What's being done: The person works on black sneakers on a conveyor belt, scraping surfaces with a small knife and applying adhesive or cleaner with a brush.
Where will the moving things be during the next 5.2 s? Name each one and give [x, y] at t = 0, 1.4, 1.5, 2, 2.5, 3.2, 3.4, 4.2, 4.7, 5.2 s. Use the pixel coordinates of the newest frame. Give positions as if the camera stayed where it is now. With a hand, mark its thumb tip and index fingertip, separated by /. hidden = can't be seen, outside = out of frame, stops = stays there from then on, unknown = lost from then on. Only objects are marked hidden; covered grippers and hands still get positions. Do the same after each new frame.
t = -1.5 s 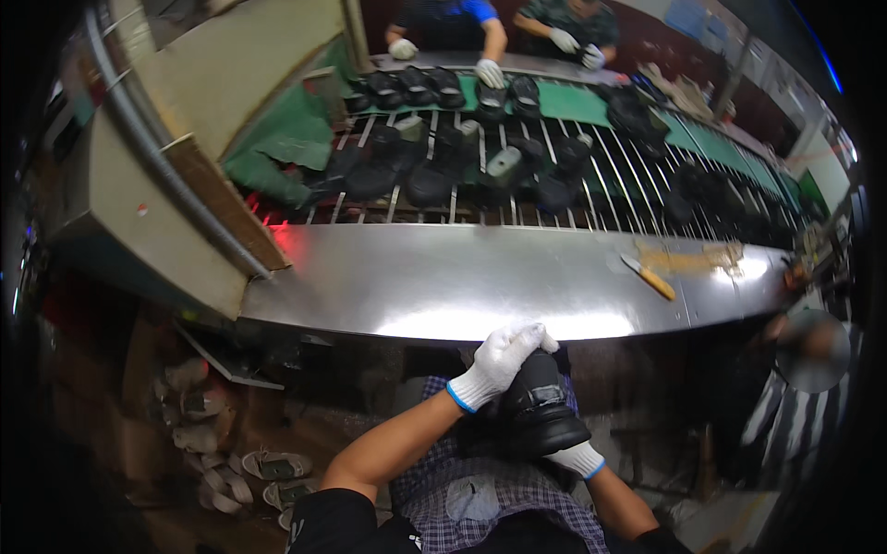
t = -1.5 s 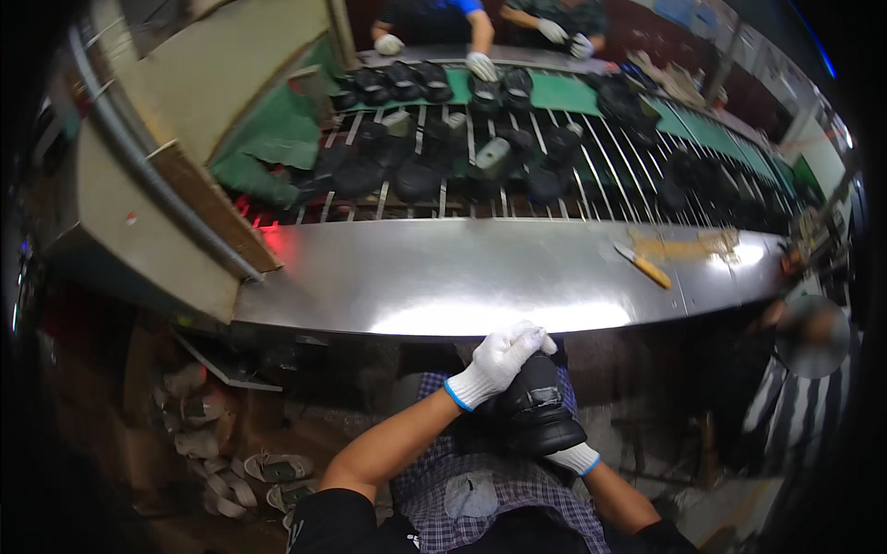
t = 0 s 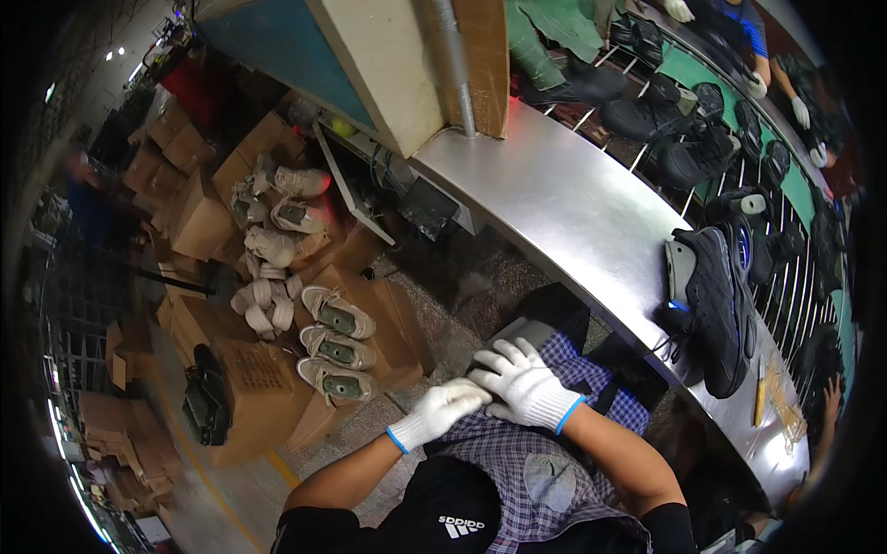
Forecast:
black smartphone: hidden [408, 380] [418, 364] [536, 354] [559, 342] [549, 297] [537, 261] [469, 199] [454, 145] [440, 124]
left hand: [476, 400]/[485, 400] [378, 388]/[391, 386] [383, 377]/[399, 370] [472, 386]/[494, 353] [477, 317]/[547, 360] [471, 289]/[559, 312] [464, 258]/[547, 269] [426, 220]/[490, 215] [425, 163]/[463, 162] [414, 144]/[420, 142]
right hand: [492, 408]/[477, 373] [497, 385]/[503, 356] [496, 371]/[496, 349] [561, 343]/[529, 351] [588, 328]/[583, 292] [569, 320]/[556, 270] [537, 326]/[552, 261] [490, 257]/[497, 201] [486, 155]/[483, 148] [468, 125]/[465, 125]

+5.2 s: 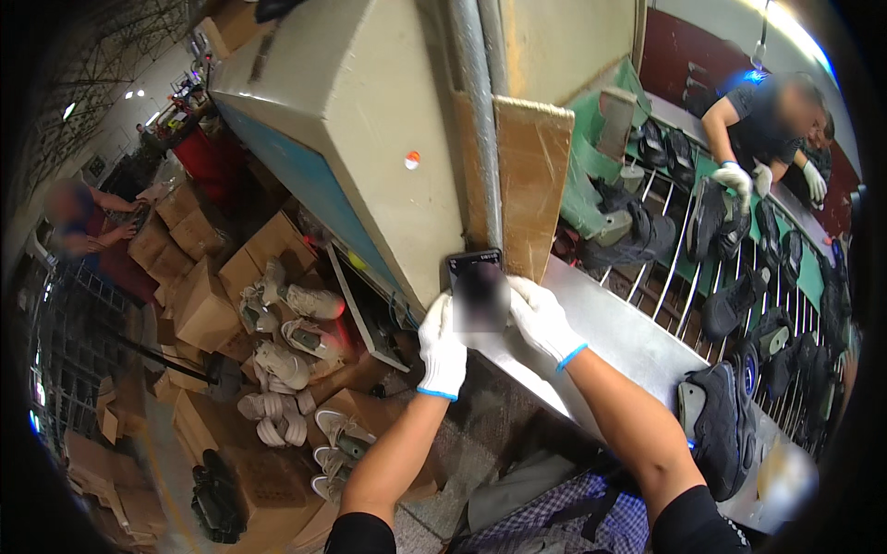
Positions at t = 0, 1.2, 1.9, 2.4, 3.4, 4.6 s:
black sneaker with blue heel accent: [718, 427] [718, 427] [629, 503] [609, 534] [638, 537] [698, 508]
left hand: [447, 302]/[450, 293] [692, 412]/[688, 365] [625, 529]/[660, 470] [592, 544]/[632, 496] outside/[636, 541] outside/[709, 497]
right hand: [503, 291]/[498, 284] [727, 487]/[764, 458] outside/[636, 530] [666, 548]/[662, 531] outside/[657, 541] [721, 497]/[733, 450]

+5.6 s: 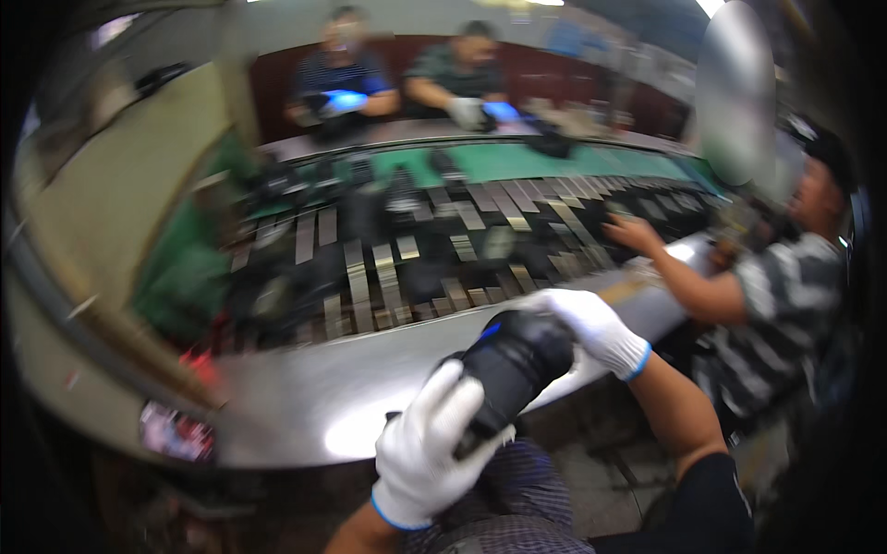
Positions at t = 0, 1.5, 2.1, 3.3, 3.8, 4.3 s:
black sneaker with blue heel accent: [502, 371] [415, 375] [412, 375] [442, 334] [474, 392] [424, 378]
small knife with yellow handle: hidden [406, 411] [454, 385] [574, 315] stops
left hand: [500, 430]/[473, 384] [397, 420]/[377, 362] [433, 394]/[405, 338] [450, 391]/[396, 344] [528, 431]/[533, 408] [395, 399]/[375, 340]
right hand: [531, 351]/[518, 318] [427, 429]/[413, 397] [465, 404]/[456, 376] [514, 299]/[475, 270] [536, 375]/[543, 352] [566, 340]/[565, 312]

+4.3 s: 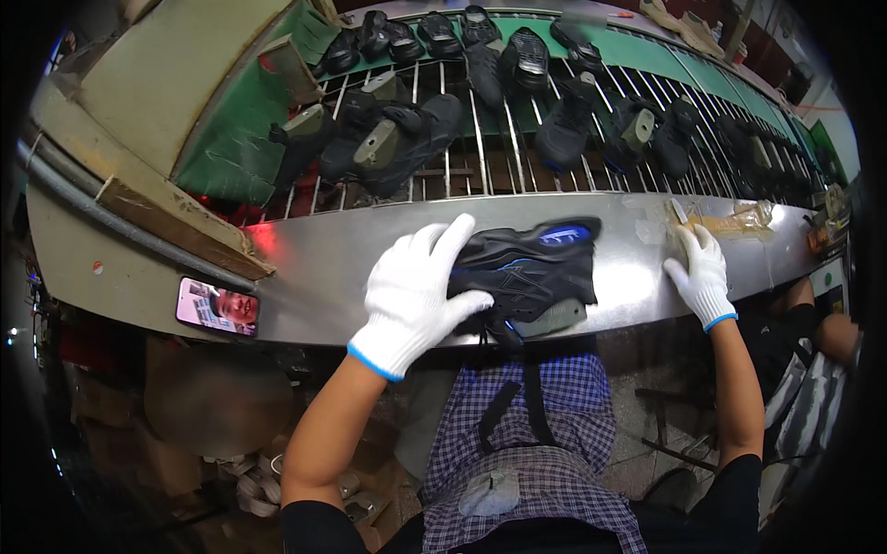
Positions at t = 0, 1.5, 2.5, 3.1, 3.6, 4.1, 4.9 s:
black sneaker with blue heel accent: [520, 277] [487, 276] [485, 406] [482, 387] [515, 274] [507, 154] [507, 154]
small knife with yellow handle: [685, 226] [570, 273] [630, 260] stops
black sole with silver heel: [528, 60] [528, 60] [528, 60] [528, 60] [528, 60] [528, 60] [566, 53]
left hand: [479, 299]/[464, 219] [445, 313]/[426, 237] [472, 314]/[484, 306] [449, 295]/[465, 297] [406, 216]/[412, 198] [504, 98]/[502, 72] [579, 73]/[555, 55]
right hand: [678, 262]/[683, 228] [569, 289]/[578, 287] [516, 389]/[526, 348] [464, 311]/[458, 277] [568, 284]/[532, 275] [584, 76]/[583, 63] [589, 56]/[592, 25]

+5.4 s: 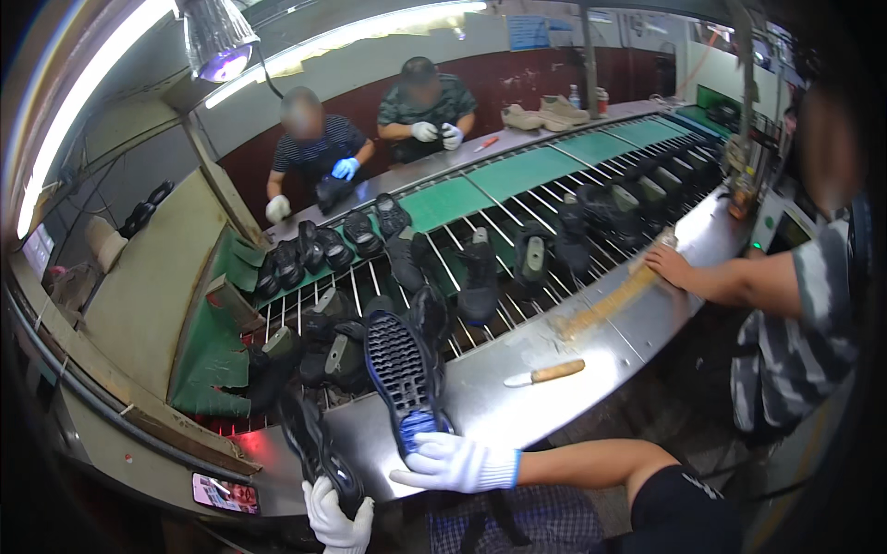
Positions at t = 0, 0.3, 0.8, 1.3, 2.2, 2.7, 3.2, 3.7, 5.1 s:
black sole with silver heel: [319, 450] [323, 459] [318, 464] [322, 465] [296, 458] stops
black sole with blue heel: [406, 384] [405, 404] [384, 444] [431, 390] [462, 192] [459, 206] stops
black sole with silver-blue heel: [334, 248] [334, 248] [334, 248] [334, 248] [334, 248] [334, 248] [334, 248] [334, 240] [349, 442]
left hand: [368, 497]/[338, 479] [372, 506]/[342, 488] [364, 514]/[331, 500] [372, 514]/[343, 504] [363, 523]/[329, 508] [361, 523]/[334, 508] [361, 526]/[338, 513] [354, 520]/[329, 506] [393, 499]/[378, 483]
right hand: [430, 469]/[405, 464] [432, 488]/[410, 463] [430, 508]/[416, 484] [491, 448]/[497, 428] [487, 206]/[474, 188] [371, 242]/[358, 224] [330, 262]/[321, 252] [345, 261]/[343, 245] [467, 294]/[504, 273]

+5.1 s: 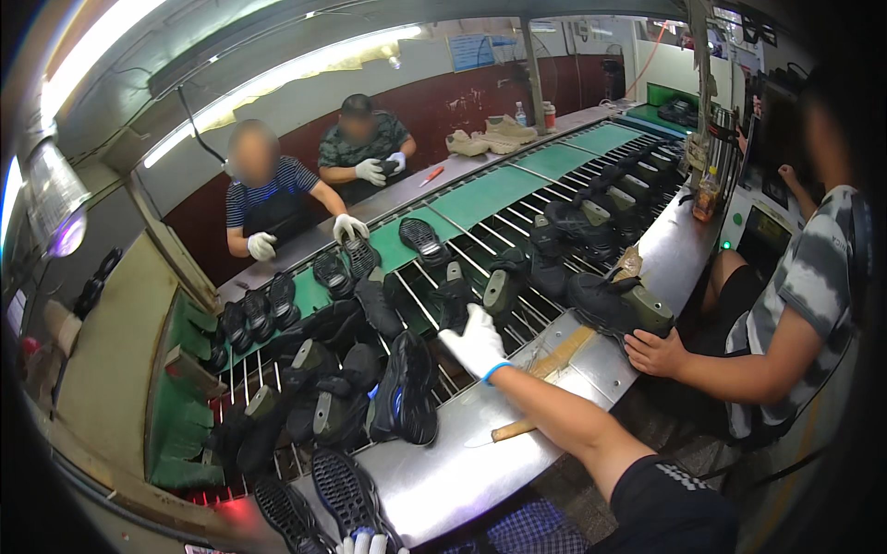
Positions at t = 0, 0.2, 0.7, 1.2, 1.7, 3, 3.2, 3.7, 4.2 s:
black sole with silver-blue heel: [351, 499] [357, 494] [333, 498] [334, 508] [350, 495] [463, 533] [463, 533] [396, 542] outside
black laced shoe upper on last: [452, 298] [455, 289] [464, 328] [461, 545] [490, 551] outside outside outside outside
left hand: [406, 548]/[388, 535] [403, 550]/[380, 535] [413, 544]/[376, 527] [444, 544]/[431, 508] [321, 443]/[319, 447] outside/[446, 530] outside/[441, 533] outside/[343, 553] outside
right hand: [450, 331]/[485, 304] [440, 311]/[485, 283] [492, 299]/[473, 301] [559, 482]/[534, 476] [511, 520]/[478, 523] [527, 547]/outside [520, 551]/outside outside outside

